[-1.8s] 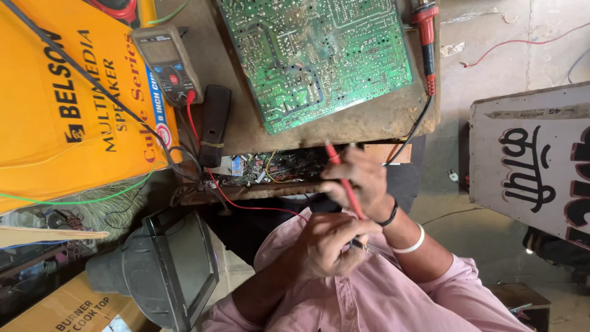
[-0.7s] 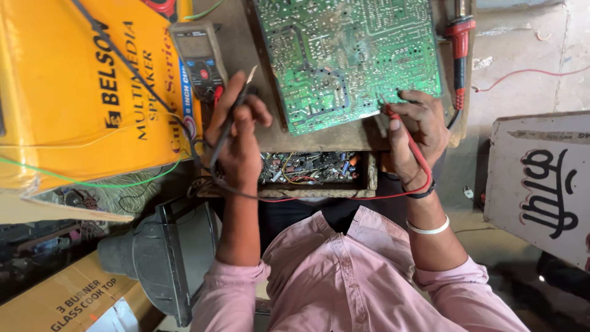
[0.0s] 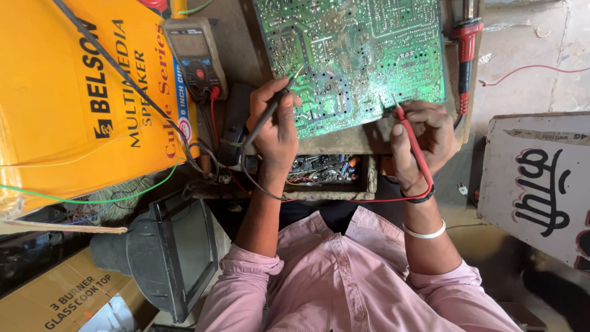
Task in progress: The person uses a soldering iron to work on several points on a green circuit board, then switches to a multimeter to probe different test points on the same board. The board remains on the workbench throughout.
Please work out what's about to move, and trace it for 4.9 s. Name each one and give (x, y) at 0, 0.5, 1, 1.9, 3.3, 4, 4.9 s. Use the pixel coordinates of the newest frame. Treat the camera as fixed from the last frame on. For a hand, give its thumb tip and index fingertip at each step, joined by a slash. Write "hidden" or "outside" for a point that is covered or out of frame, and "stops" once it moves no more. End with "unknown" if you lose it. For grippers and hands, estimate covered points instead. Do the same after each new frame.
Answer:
red multimeter probe: (410, 136) (380, 149) (375, 139) stops
left hand: (289, 99)/(283, 83) (293, 97)/(288, 84) (296, 99)/(292, 87) (291, 98)/(288, 88) (310, 101)/(308, 91) stops
right hand: (396, 124)/(411, 120) (357, 137)/(363, 128) (354, 123)/(352, 117) (354, 117)/(349, 113) stops

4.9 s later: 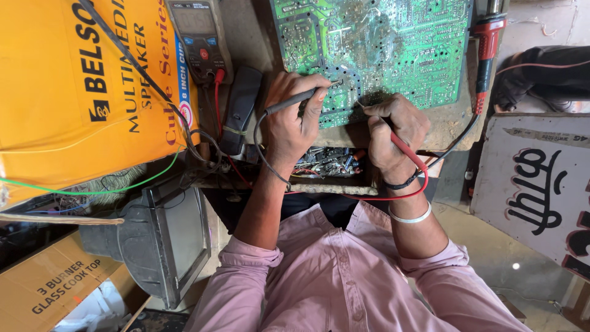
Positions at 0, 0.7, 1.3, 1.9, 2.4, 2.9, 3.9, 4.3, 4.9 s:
right hand: (373, 112)/(368, 105) (372, 114)/(369, 106) (383, 94)/(382, 87) (379, 88)/(377, 80) (373, 92)/(372, 84) (369, 91)/(367, 82) (365, 113)/(362, 109) (363, 113)/(358, 106) (366, 110)/(358, 103)

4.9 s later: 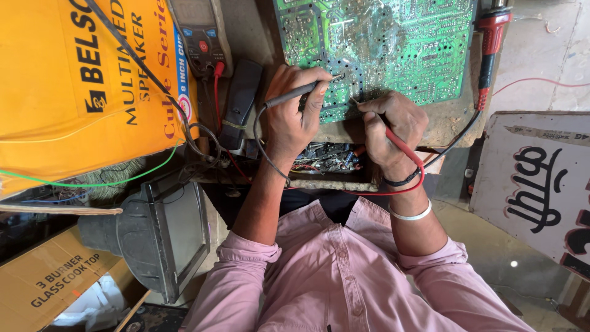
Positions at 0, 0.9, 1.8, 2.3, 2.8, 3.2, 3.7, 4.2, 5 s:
red multimeter probe: (387, 133) (387, 132) (377, 107) (372, 107) (371, 108) (371, 108) (401, 131) (380, 95) (360, 85)
right hand: (369, 106)/(360, 99) (367, 107)/(361, 99) (353, 85)/(371, 76) (351, 91)/(363, 82) (352, 92)/(361, 83) (356, 93)/(364, 84) (397, 88)/(394, 87) (368, 91)/(378, 72) (359, 101)/(359, 78)

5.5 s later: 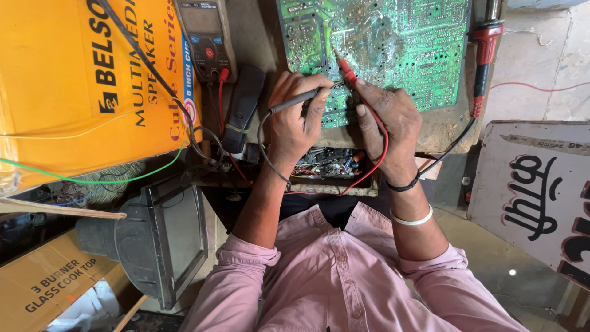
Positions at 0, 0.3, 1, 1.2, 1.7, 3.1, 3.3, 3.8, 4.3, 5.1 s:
red multimeter probe: (359, 89) (358, 90) (382, 96) (410, 89) (393, 58) (379, 55) (379, 59) (362, 50) (362, 50) (458, 91)
right hand: (359, 106)/(360, 82) (357, 106)/(360, 82) (378, 106)/(388, 94) (409, 94)/(415, 85) (390, 77)/(404, 56) (374, 71)/(384, 41) (381, 74)/(390, 44) (367, 67)/(369, 39) (368, 79)/(370, 53) (463, 105)/(466, 71)

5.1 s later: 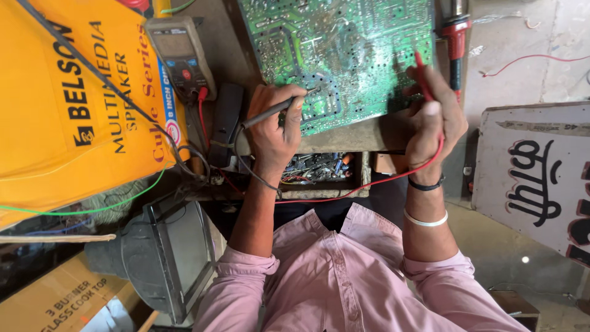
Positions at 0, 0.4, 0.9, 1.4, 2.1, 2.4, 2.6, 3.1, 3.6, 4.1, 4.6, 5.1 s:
red multimeter probe: (427, 89) (412, 116) (406, 114) (407, 108) (389, 106) (342, 123) (362, 111) (406, 115) (410, 114) (412, 111) (426, 102) (416, 77)
black multimeter probe: (271, 111) (270, 112) (270, 113) (270, 111) (245, 127) (208, 175) (219, 157) (263, 127) (274, 122) (275, 120) stops
left hand: (302, 97)/(301, 90) (303, 97)/(302, 92) (304, 97)/(302, 91) (304, 95)/(300, 90) (280, 106)/(279, 103) (238, 144)/(236, 136) (248, 130)/(245, 123) (295, 108)/(295, 101) (310, 106)/(309, 99) (310, 106)/(308, 100) (312, 104)/(310, 98) (312, 102)/(310, 95)
right hand: (432, 103)/(432, 70) (397, 104)/(401, 95) (388, 104)/(393, 89) (393, 104)/(395, 82) (375, 104)/(369, 81) (329, 122)/(317, 102) (347, 110)/(337, 88) (395, 113)/(394, 86) (401, 117)/(408, 103) (403, 114)/(408, 97) (419, 100)/(423, 79) (416, 80)/(415, 60)

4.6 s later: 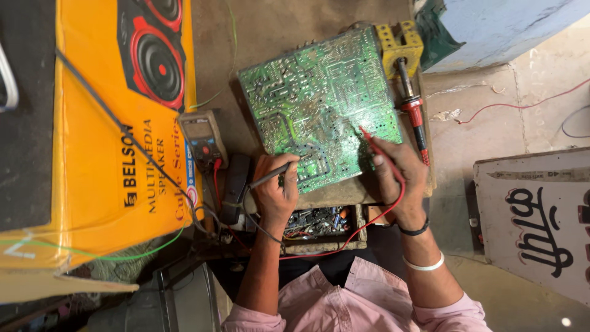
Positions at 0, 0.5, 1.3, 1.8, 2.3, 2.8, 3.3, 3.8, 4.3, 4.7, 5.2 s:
red multimeter probe: (382, 154) (372, 136) (368, 135) (375, 135) (372, 134) (372, 135) (371, 132) (369, 134) (367, 132) (374, 131) (373, 132)
right hand: (376, 153)/(377, 137) (373, 138)/(371, 125) (367, 138)/(366, 124) (376, 137)/(374, 125) (372, 138)/(372, 125) (371, 138)/(370, 123) (371, 136)/(371, 122) (366, 138)/(365, 123) (365, 138)/(365, 123) (370, 134)/(371, 119) (371, 135)/(371, 121)

